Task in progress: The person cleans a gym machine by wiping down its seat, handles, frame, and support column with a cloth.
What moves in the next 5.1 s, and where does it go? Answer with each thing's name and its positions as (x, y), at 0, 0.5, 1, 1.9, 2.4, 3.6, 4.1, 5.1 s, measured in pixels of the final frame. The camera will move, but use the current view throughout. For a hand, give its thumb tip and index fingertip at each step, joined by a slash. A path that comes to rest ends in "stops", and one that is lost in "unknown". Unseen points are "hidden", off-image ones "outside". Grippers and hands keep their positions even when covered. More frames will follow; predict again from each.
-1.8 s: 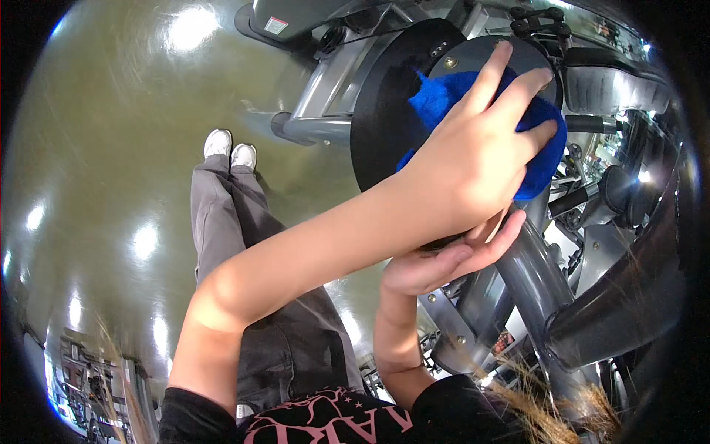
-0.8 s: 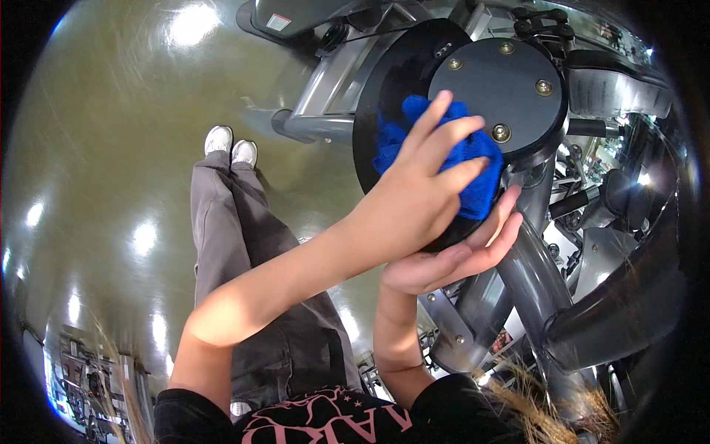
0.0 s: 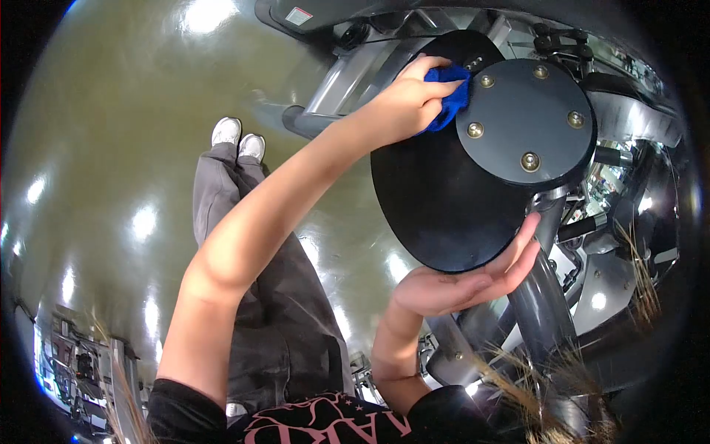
blue cleaning cloth: (446, 95) (480, 54) (474, 47) (382, 130) (389, 120) (374, 168) (383, 218) (380, 124)
left hand: (433, 100)/(462, 87) (479, 61)/(509, 53) (474, 47)/(480, 29) (374, 140)/(388, 119) (387, 121)/(405, 99) (385, 176)/(406, 151) (406, 255)/(434, 225) (384, 124)/(398, 105)

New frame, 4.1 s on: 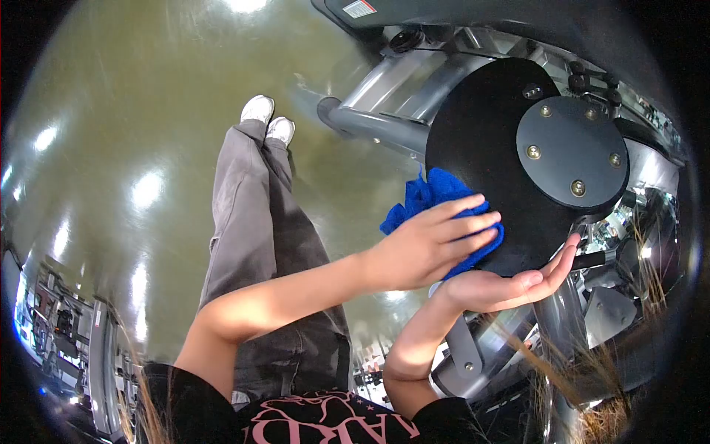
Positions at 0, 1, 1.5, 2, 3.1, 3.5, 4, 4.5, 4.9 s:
blue cleaning cloth: (444, 218) (439, 128) (466, 198) (394, 248) (592, 55) hidden outside hidden outside
left hand: (459, 257)/(492, 230) (443, 130)/(459, 115) (483, 242)/(518, 216) (389, 224)/(411, 209) (587, 58)/outside unknown
right hand: (547, 279)/(577, 245) (549, 281)/(576, 243) (549, 280)/(576, 243) (550, 289)/(578, 252) (636, 136)/(616, 83) unknown

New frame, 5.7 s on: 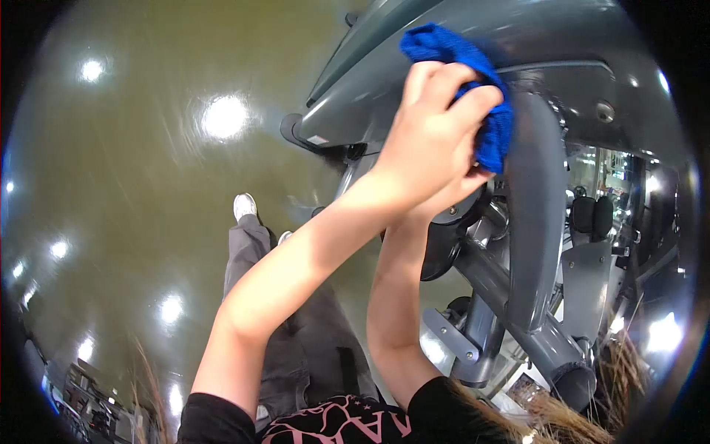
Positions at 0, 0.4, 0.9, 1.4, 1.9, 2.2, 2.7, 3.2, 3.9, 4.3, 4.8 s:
blue cleaning cloth: (472, 83) (481, 102) (556, 237) (550, 288) (535, 264) (536, 311) (607, 354) hidden hidden hidden hidden
left hand: (475, 130)/(493, 101) (473, 125)/(501, 113) (543, 282)/(565, 281) (527, 335)/(548, 328) (562, 273)/(570, 264) (533, 342)/(552, 337) (602, 379)/(627, 373) unknown
right hand: (458, 131)/(487, 133) (478, 152)/(490, 137) (501, 269)/(503, 243) (502, 319)/(505, 295) (506, 261)/(508, 238) (503, 325)/(503, 305) (591, 355)/(598, 331) unknown

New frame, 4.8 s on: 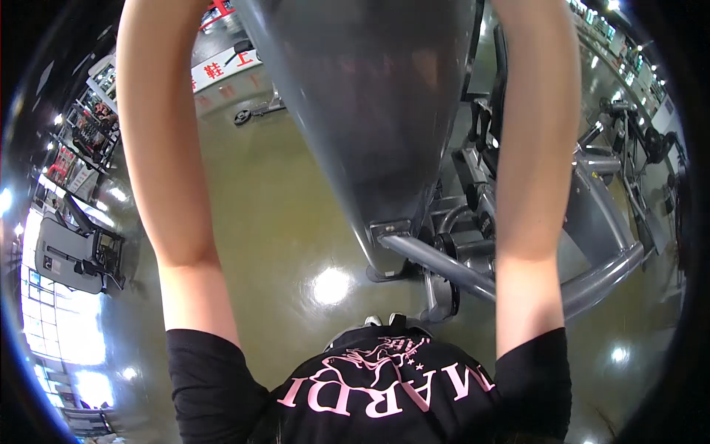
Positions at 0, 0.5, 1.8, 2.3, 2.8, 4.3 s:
blue cleaning cloth: (420, 128) (430, 155) (307, 161) (347, 207) (332, 84) (350, 295)

